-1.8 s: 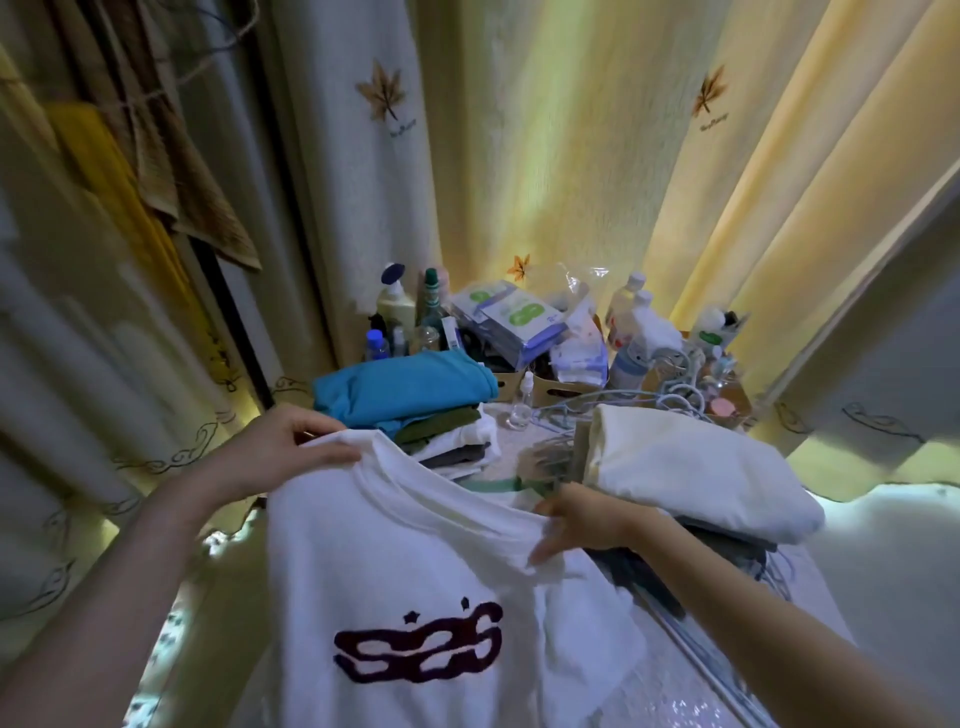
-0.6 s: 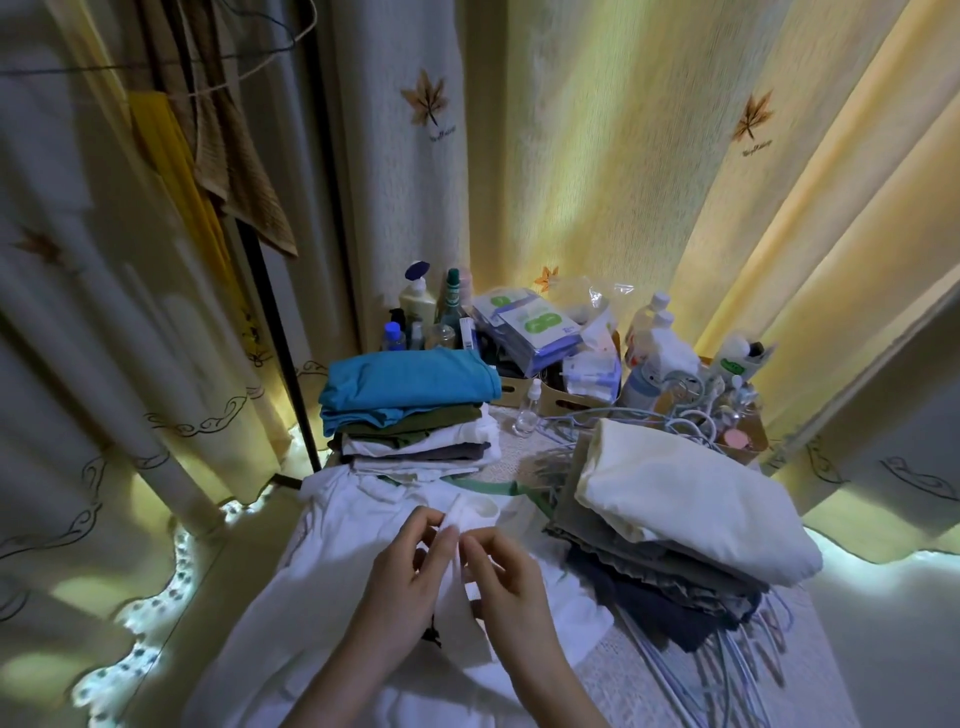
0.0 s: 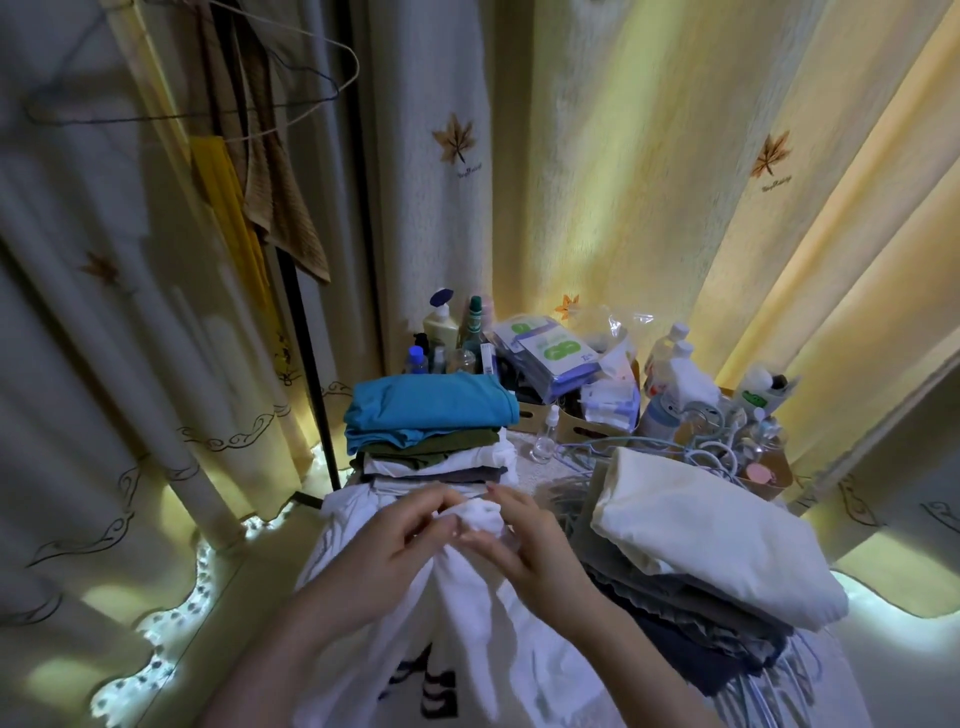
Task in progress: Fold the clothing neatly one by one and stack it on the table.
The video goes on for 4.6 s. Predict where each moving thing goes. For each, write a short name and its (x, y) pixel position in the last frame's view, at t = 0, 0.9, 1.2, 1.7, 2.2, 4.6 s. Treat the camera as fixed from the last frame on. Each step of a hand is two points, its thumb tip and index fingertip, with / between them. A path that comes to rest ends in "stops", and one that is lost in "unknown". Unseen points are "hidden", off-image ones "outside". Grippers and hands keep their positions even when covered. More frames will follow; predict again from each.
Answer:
white T-shirt with dark red print: (458, 623) (513, 298) (555, 272) (616, 296) (485, 265) (592, 700)
left hand: (461, 508)/(485, 518) (481, 5)/(509, 114) (470, 221)/(475, 184) (386, 263)/(405, 269) (246, 224)/(232, 177) outside/(491, 722)
right hand: (456, 531)/(452, 522) outside outside (703, 5)/outside outside/(704, 28) (776, 657)/(757, 648)

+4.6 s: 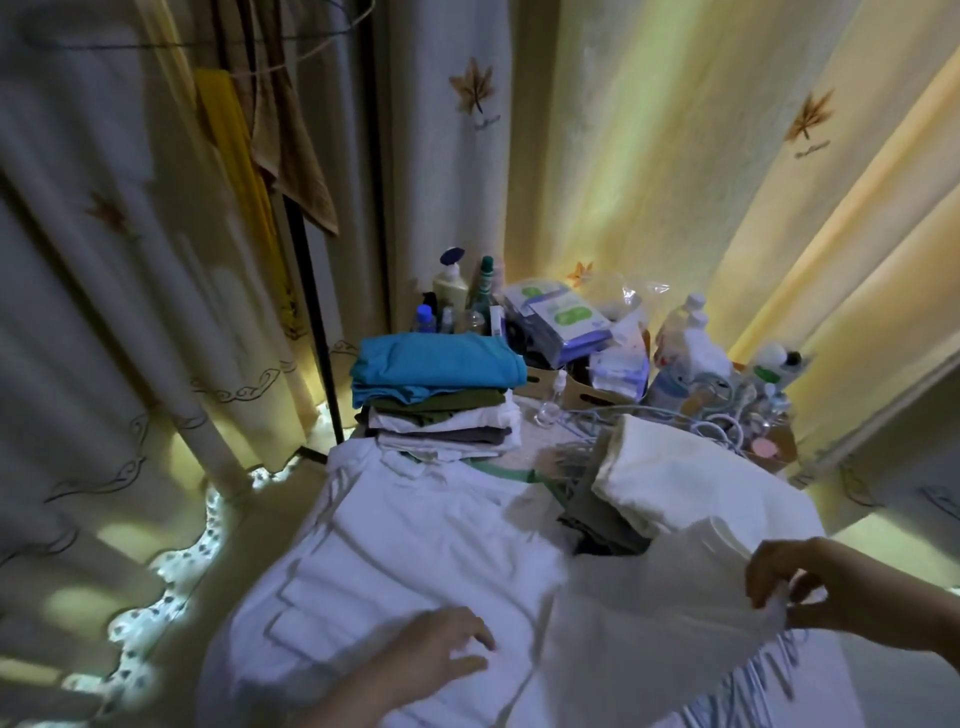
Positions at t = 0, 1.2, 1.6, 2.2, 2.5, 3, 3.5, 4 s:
white T-shirt with dark red print: (585, 645) (521, 658) (507, 660) (480, 663) (432, 635) (420, 624) (409, 619) (359, 599)
left hand: (482, 677)/(485, 661) (305, 672)/(308, 653) (315, 662)/(333, 638) (301, 649)/(294, 657) (317, 568)/(326, 577) (355, 541)/(344, 523) (367, 506)/(361, 504) (363, 479)/(373, 506)

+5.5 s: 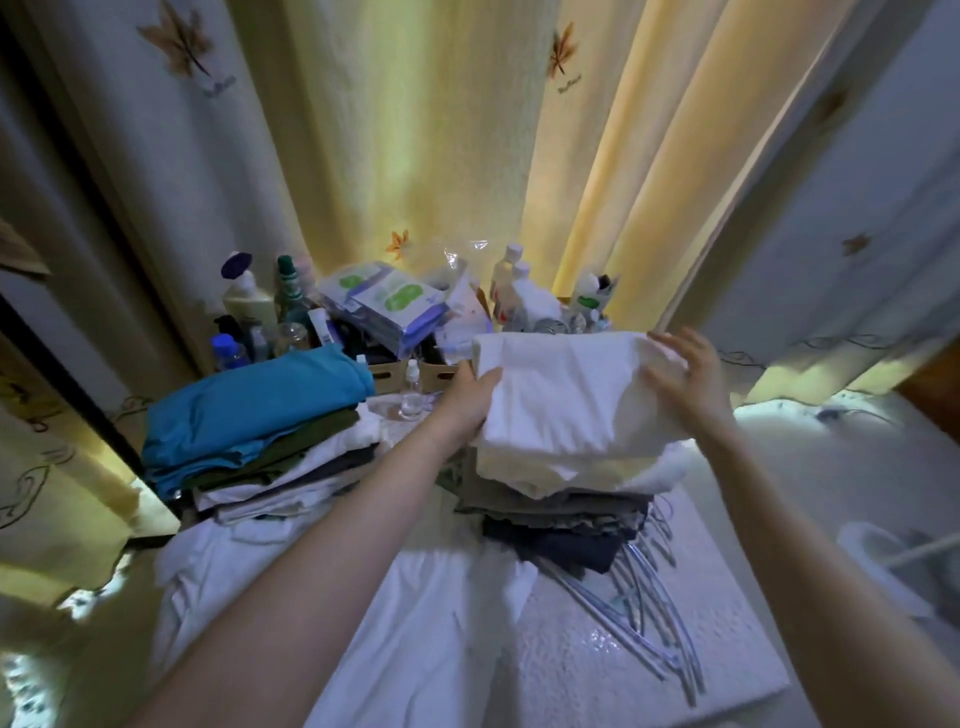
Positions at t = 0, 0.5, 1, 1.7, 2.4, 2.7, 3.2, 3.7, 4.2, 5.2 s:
white T-shirt with dark red print: (578, 393) (557, 435) (564, 448) stops
plain white T-shirt: (420, 615) (420, 615) (354, 647) (342, 695) (336, 696) (376, 660) outside outside (276, 708) (411, 425)
left hand: (501, 366)/(483, 357) (452, 468)/(458, 448) (328, 594)/(331, 578) (286, 605)/(292, 582) (278, 602)/(261, 597) (335, 499)/(325, 525) (400, 593)/(394, 604) (382, 643)/(387, 635) (228, 477)/(242, 421) (313, 411)/(314, 405)
right hand: (638, 365)/(648, 332) (598, 424)/(592, 409) (437, 646)/(421, 629) (433, 638)/(424, 638) (445, 550)/(465, 560) (449, 527)/(454, 563) (403, 583)/(402, 593) (385, 614)/(374, 555) (297, 298)/(349, 308) (472, 119)/(518, 121)

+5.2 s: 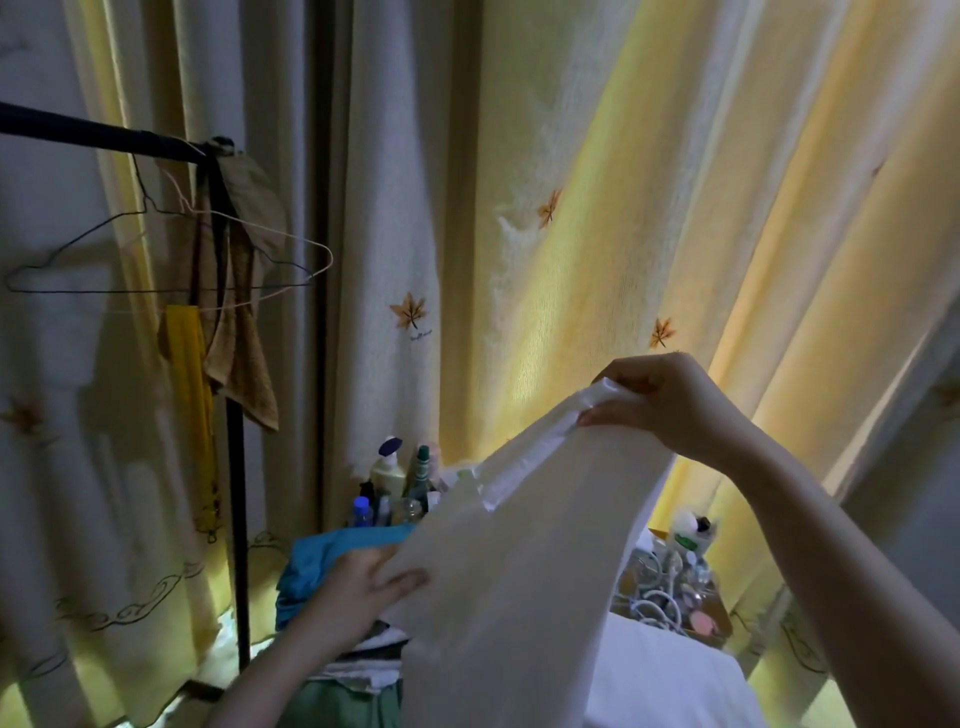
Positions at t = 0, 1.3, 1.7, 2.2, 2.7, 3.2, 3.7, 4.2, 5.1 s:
plain white T-shirt: (518, 578) (438, 499) (426, 595) (289, 578) (183, 560) outside outside outside outside
left hand: (430, 575)/(432, 570) (281, 451)/(324, 459) (344, 534)/(353, 528) (183, 599)/(177, 535) (75, 665)/(39, 581) outside outside outside (256, 724)/outside
right hand: (576, 413)/(605, 414) (591, 334)/(594, 358) (574, 366)/(569, 376) (406, 373)/(405, 364) (376, 402)/(364, 388) outside outside outside outside

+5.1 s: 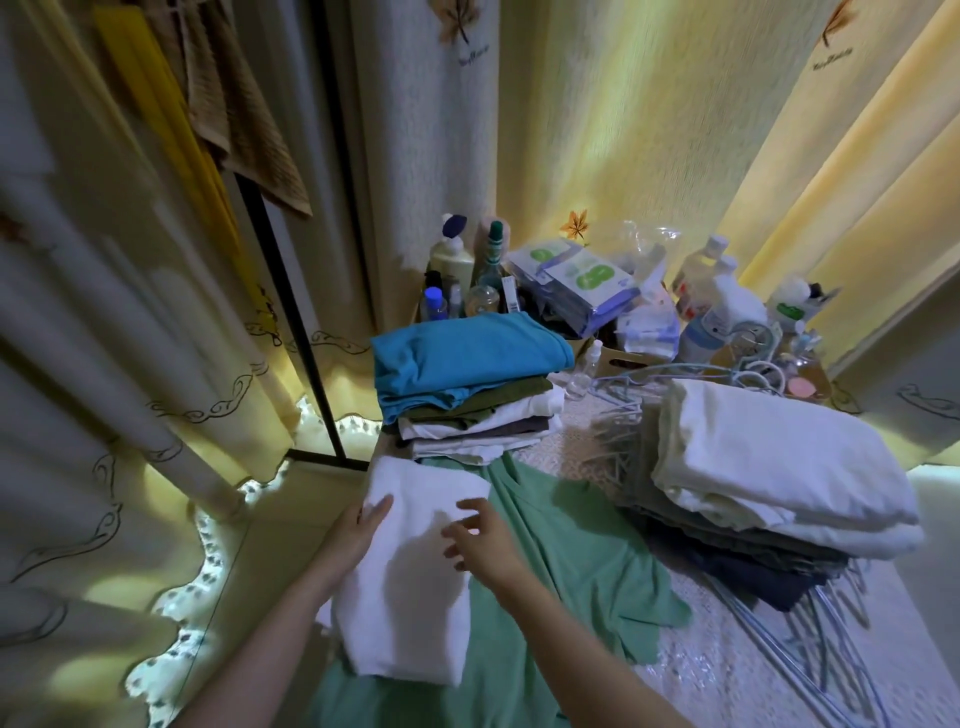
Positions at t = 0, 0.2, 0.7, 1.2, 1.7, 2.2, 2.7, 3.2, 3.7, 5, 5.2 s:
plain white T-shirt: (408, 570) (409, 569) (450, 559) (816, 506) (835, 458) (827, 453) stops
light green T-shirt: (547, 578) (547, 578) (547, 578) (547, 578) (547, 578) (547, 578) (520, 595) (510, 616) (533, 610) (704, 483) (677, 501)
left hand: (390, 497)/(389, 509) (382, 525)/(374, 501) (413, 518)/(384, 438) (661, 451)/(642, 435) (720, 435)/(668, 391) (487, 603)/(482, 534) (452, 619)/(457, 625) (466, 543)/(473, 534) (473, 503)/(470, 510) (697, 265)/(708, 286) (678, 287)/(688, 309)
right hand: (451, 526)/(459, 509) (467, 572)/(486, 574) (472, 570)/(457, 535) (808, 469)/(777, 430) (844, 462)/(862, 430) (662, 517)/(652, 518) (602, 612)/(587, 607) (596, 531)/(596, 509) (594, 505)/(620, 527) (711, 294)/(710, 325) (679, 313)/(683, 347)

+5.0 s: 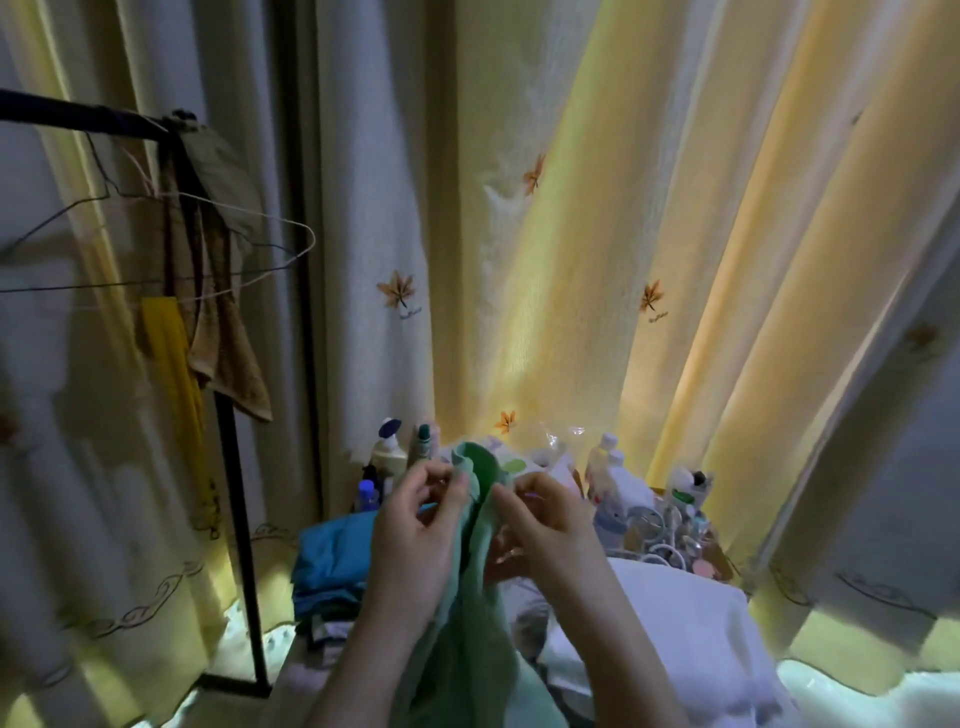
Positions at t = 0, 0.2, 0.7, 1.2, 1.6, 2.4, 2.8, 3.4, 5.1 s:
light green T-shirt: (473, 630) (447, 644) (438, 648) (405, 641) (425, 508) (441, 458) (431, 472) (366, 512) hidden
left hand: (470, 472)/(478, 485) (461, 486)/(464, 501) (478, 548)/(476, 498) (439, 538)/(443, 499) (363, 490)/(370, 464) (299, 378)/(302, 381) (268, 452)/(373, 480) (295, 537)/(272, 469) unknown
right hand: (492, 489)/(495, 511) (465, 503)/(471, 527) (469, 504)/(460, 516) (426, 526)/(431, 510) (453, 341)/(466, 351) (509, 281)/(531, 304) (506, 263)/(513, 304) (485, 357)/(481, 353) unknown

